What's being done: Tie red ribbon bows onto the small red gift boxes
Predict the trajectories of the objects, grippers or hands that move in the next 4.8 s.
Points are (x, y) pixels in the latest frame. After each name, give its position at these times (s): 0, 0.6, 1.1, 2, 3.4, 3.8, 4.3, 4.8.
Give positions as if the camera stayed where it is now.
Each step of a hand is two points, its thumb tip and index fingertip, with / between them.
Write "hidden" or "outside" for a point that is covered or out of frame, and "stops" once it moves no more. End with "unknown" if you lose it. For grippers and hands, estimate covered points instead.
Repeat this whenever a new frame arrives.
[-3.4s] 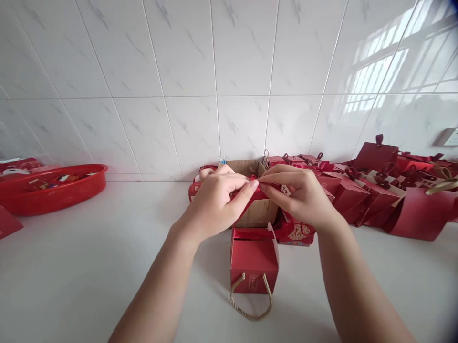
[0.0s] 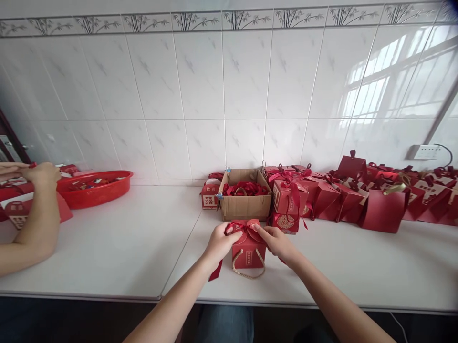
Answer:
small red gift box with rope handle: (248, 245) (248, 248) (248, 249) (249, 256) (249, 256) (247, 253) (247, 255) (244, 256)
red satin ribbon: (245, 226) (247, 231) (248, 232) (250, 234) (252, 213) (257, 228) (250, 228) (243, 229)
left hand: (244, 230)/(233, 235) (242, 232)/(226, 236) (238, 232)/(225, 241) (229, 190)/(232, 197) (247, 166)/(245, 175) (244, 230)/(241, 220) (246, 232)/(238, 237) (243, 227)/(234, 231)
right hand: (253, 225)/(264, 241) (256, 229)/(271, 239) (262, 230)/(275, 244) (293, 182)/(282, 190) (285, 163)/(270, 173) (295, 186)/(302, 196) (241, 239)/(240, 233) (242, 240)/(238, 231)

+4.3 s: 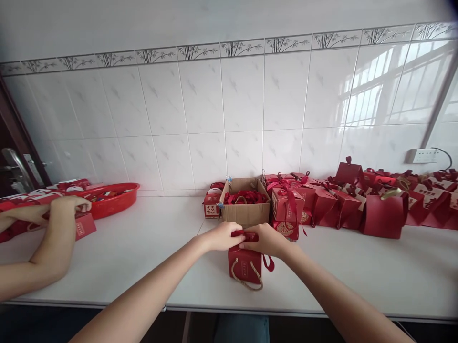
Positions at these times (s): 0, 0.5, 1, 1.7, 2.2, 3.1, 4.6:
red satin ribbon: (249, 236) (242, 237) (244, 239) (249, 244) (253, 246) (256, 248) (243, 238)
left hand: (245, 240)/(238, 245) (243, 235)/(235, 239) (239, 240)/(234, 240) (238, 238)/(233, 243) (236, 241)/(238, 245) (237, 235)/(242, 240) unknown
right hand: (241, 247)/(240, 241) (241, 248)/(238, 239) (242, 249)/(240, 241) (259, 251)/(277, 258) (265, 251)/(282, 259) (260, 254)/(279, 263) (292, 213)/(292, 199)

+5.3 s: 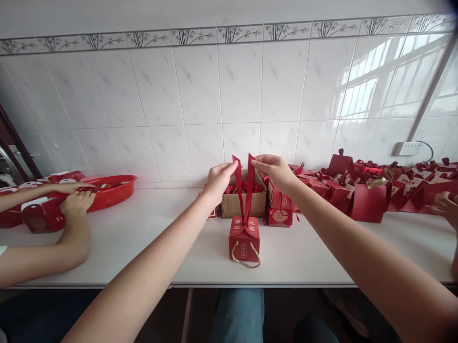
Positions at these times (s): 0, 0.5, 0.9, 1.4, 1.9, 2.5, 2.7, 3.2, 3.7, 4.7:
red satin ribbon: (245, 208) (245, 204) (245, 221) (245, 225) (245, 223) (243, 220) (244, 220) (250, 216) (247, 217) (243, 218)
left hand: (240, 162)/(243, 167) (245, 161)/(244, 162) (226, 176)/(226, 182) (237, 219)/(230, 223) (243, 218)/(232, 230) (237, 219)/(225, 223) (236, 219)/(227, 221) (242, 218)/(242, 206) (244, 208)/(246, 206) (234, 212)/(228, 220)
right hand: (250, 161)/(252, 166) (249, 163)/(248, 165) (270, 171)/(278, 177) (265, 222)/(272, 229) (247, 225)/(261, 228) (246, 221)/(259, 221) (251, 217)/(267, 219) (251, 212)/(244, 212) (244, 216)/(244, 213) (244, 217)/(243, 221)

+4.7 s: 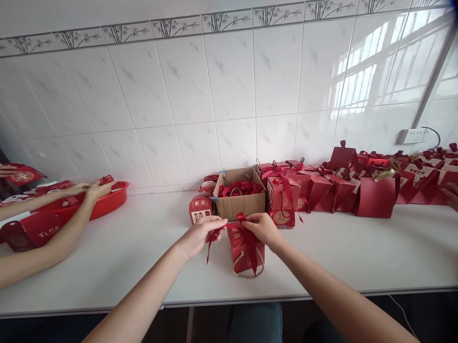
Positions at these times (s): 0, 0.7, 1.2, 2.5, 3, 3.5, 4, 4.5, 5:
small red gift box with rope handle: (246, 249) (242, 251) (243, 251) (245, 254) (246, 254) (254, 254) (245, 248) (246, 243) (246, 237)
red satin ribbon: (240, 225) (242, 225) (243, 223) (242, 227) (244, 230) (253, 229) (247, 231) (248, 225) (247, 221)
left hand: (229, 220)/(223, 230) (241, 199)/(240, 193) (241, 220)/(237, 222) (244, 231)/(242, 227) (243, 231)/(243, 230) (250, 222)/(249, 221) (246, 223)/(247, 224) (247, 220)/(250, 224) (244, 220)/(244, 223)
right hand: (241, 223)/(240, 228) (240, 223)/(243, 236) (243, 219)/(244, 236) (245, 226)/(243, 227) (246, 231)/(244, 233) (250, 223)/(249, 234) (251, 224)/(244, 231) (254, 224)/(248, 225) (259, 220)/(255, 216)

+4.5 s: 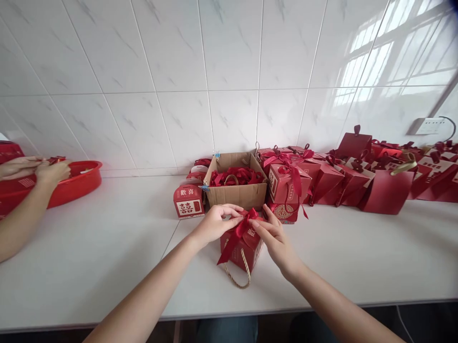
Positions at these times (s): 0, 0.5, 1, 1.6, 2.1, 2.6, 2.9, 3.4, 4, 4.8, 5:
red satin ribbon: (244, 224) (244, 219) (242, 218) (239, 225) (238, 226) stops
left hand: (244, 218)/(246, 223) (239, 217)/(240, 221) (238, 218)/(238, 220) (236, 220)/(237, 221) (237, 217)/(236, 220) (235, 211)/(234, 216) (236, 212)/(239, 213) (237, 222)/(235, 223) (236, 213)/(232, 220) (234, 215)/(233, 225) (235, 217)/(232, 227)
right hand: (252, 224)/(244, 223) (258, 218)/(254, 213) (252, 210)/(250, 211) (255, 215)/(239, 220) (259, 220)/(236, 225) (257, 224)/(236, 233) (255, 224)/(235, 233) stops

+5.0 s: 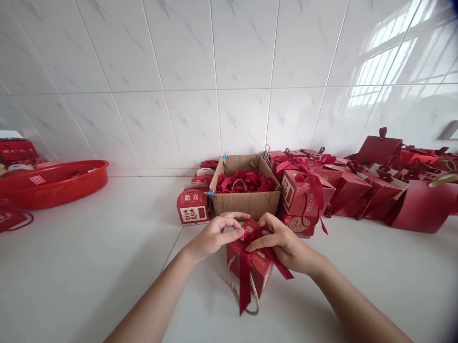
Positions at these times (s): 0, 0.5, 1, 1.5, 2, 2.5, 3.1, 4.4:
red satin ribbon: (249, 245) (251, 239) (252, 237) (254, 237) (251, 238) stops
left hand: (246, 230)/(242, 242) (245, 230)/(245, 242) (241, 228)/(238, 240) (257, 232)/(239, 241) (257, 232)/(244, 240) (253, 229)/(247, 230) (256, 234)/(249, 234) (254, 230)/(245, 237)
right hand: (264, 240)/(246, 253) (268, 229)/(257, 235) (264, 225)/(264, 225) (265, 220)/(269, 224) (276, 256)/(296, 273) (277, 263)/(295, 278) (258, 227)/(256, 227) (266, 218)/(267, 224)

